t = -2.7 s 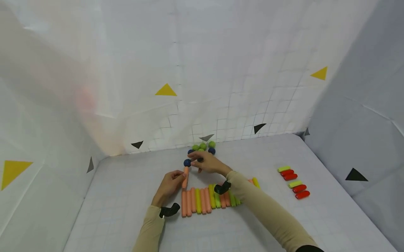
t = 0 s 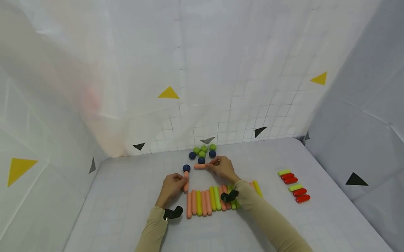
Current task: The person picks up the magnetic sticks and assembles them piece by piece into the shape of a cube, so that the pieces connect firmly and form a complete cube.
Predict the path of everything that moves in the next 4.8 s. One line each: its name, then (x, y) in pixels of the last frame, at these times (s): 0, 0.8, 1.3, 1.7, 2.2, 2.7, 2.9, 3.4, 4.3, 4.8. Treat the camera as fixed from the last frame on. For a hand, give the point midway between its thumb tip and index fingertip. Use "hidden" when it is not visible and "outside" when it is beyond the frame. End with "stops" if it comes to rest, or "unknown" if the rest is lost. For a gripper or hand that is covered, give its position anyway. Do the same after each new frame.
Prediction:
pink magnetic stick: (203, 167) (199, 167) (198, 168) (195, 168) (196, 167) (195, 165) (195, 165) (196, 164) (195, 166) (191, 167)
dark blue magnetic ball: (186, 168) (187, 168) (185, 167) (183, 166) (182, 166) (181, 167) (181, 166) (180, 166) (180, 166) (175, 167)
left hand: (190, 180) (186, 168) (197, 167) (195, 167) (193, 167) (192, 167) (192, 166) (191, 166) (191, 166) (188, 166)
right hand: (213, 165) (209, 164) (207, 163) (205, 162) (209, 162) (212, 162) (214, 161) (214, 162) (214, 163) (217, 164)

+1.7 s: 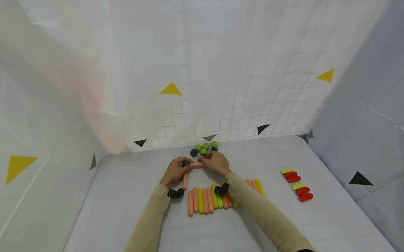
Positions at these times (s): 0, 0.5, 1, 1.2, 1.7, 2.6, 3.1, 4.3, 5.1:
pink magnetic stick: (185, 180) (185, 180) (185, 180) (185, 180) (185, 179) (185, 179) (183, 179) (175, 183) (179, 184)
pink magnetic stick: (197, 165) (198, 165) (197, 163) (197, 163) (197, 162) (197, 163) (193, 164) (174, 165) (172, 170)
dark blue magnetic ball: (184, 164) (184, 164) (183, 164) (182, 164) (182, 164) (181, 163) (177, 164) (163, 171) (168, 180)
dark blue magnetic ball: (204, 158) (205, 158) (210, 159) (210, 159) (210, 160) (209, 160) (205, 162) (183, 157) (174, 158)
left hand: (197, 164) (195, 165) (194, 164) (194, 164) (193, 164) (193, 164) (189, 164) (174, 170) (173, 177)
right hand: (207, 160) (211, 159) (214, 160) (216, 159) (216, 159) (216, 161) (219, 162) (218, 164) (187, 204)

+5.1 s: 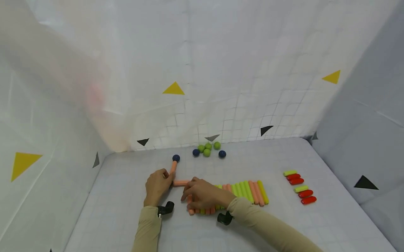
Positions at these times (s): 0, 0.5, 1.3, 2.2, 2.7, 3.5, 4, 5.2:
pink magnetic stick: (181, 183) (185, 185) (191, 186) (198, 184) stops
pink magnetic stick: (174, 170) (175, 171) (180, 172) (183, 173) stops
pink magnetic stick: (191, 202) (192, 206) (199, 169) (197, 161) stops
dark blue magnetic ball: (170, 180) (174, 186) (177, 187) (184, 188) stops
dark blue magnetic ball: (176, 158) (176, 160) (181, 161) stops
dark blue magnetic ball: (222, 154) (222, 154) (222, 154) (222, 154) (222, 154) (222, 156) (216, 158) (209, 159)
left hand: (175, 177) (178, 179) (183, 176) (188, 176) (189, 176) (195, 160) (195, 161) (188, 161)
right hand: (189, 204) (192, 206) (203, 170) (202, 159) (209, 159) (223, 157) (217, 160) (212, 159)

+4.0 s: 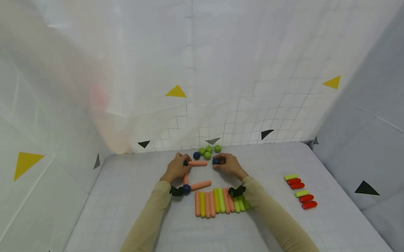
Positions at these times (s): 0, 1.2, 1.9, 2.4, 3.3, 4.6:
pink magnetic stick: (198, 203) (198, 203) (198, 203) (198, 203) (191, 201) (211, 171)
left hand: (196, 164) (189, 164) (198, 183) stops
right hand: (217, 163) (213, 162) (219, 165) (217, 174) (200, 207) (218, 176)

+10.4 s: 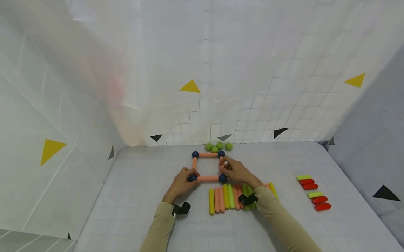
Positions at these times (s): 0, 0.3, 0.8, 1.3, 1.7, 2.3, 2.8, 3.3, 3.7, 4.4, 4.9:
yellow magnetic stick: (211, 202) (211, 202) (211, 202) (211, 202) (211, 202) (211, 203) (216, 167) (214, 164) (210, 166) stops
right hand: (224, 167) (225, 164) (227, 164) (230, 162) (217, 187) (215, 194) (228, 162) (225, 158) (220, 160) stops

